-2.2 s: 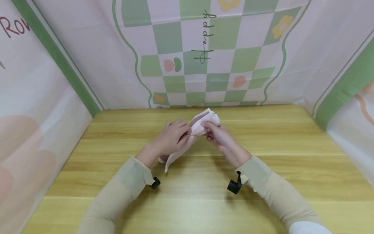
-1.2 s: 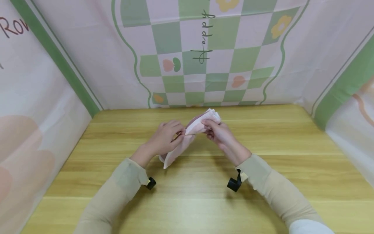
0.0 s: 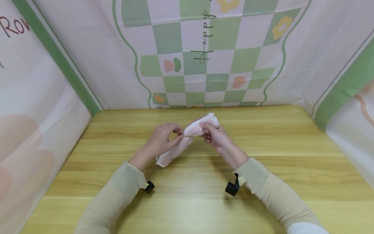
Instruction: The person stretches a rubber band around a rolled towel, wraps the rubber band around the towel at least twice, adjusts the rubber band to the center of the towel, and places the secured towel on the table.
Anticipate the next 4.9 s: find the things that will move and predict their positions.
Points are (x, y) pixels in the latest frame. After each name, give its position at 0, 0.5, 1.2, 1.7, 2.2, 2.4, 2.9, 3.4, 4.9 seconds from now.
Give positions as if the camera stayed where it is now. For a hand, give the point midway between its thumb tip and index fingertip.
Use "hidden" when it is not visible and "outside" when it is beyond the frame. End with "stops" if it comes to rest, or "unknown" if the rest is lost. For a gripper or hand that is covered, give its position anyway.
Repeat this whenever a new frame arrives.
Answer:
left hand: (190, 135) (193, 140) (189, 137) (188, 133) (191, 133) (192, 135) (193, 133) (197, 132) (197, 140)
right hand: (210, 127) (211, 127) (209, 127) (206, 130) (203, 132) (205, 131) (207, 130) (207, 129) (208, 126)

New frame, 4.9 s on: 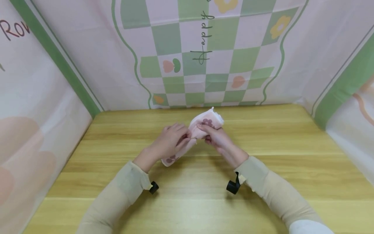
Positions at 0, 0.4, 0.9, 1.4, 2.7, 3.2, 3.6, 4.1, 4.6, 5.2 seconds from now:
left hand: (197, 139) (196, 141) (194, 141) (196, 142) (193, 137) (198, 136) (198, 140) (197, 141) (197, 137) (190, 148)

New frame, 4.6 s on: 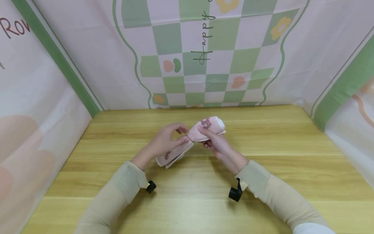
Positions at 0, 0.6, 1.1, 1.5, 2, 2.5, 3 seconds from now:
left hand: (197, 137) (190, 148) (187, 143) (183, 141) (182, 139) (177, 139) (172, 142)
right hand: (208, 130) (211, 126) (221, 123) (224, 121) (218, 138) (222, 143) (221, 140)

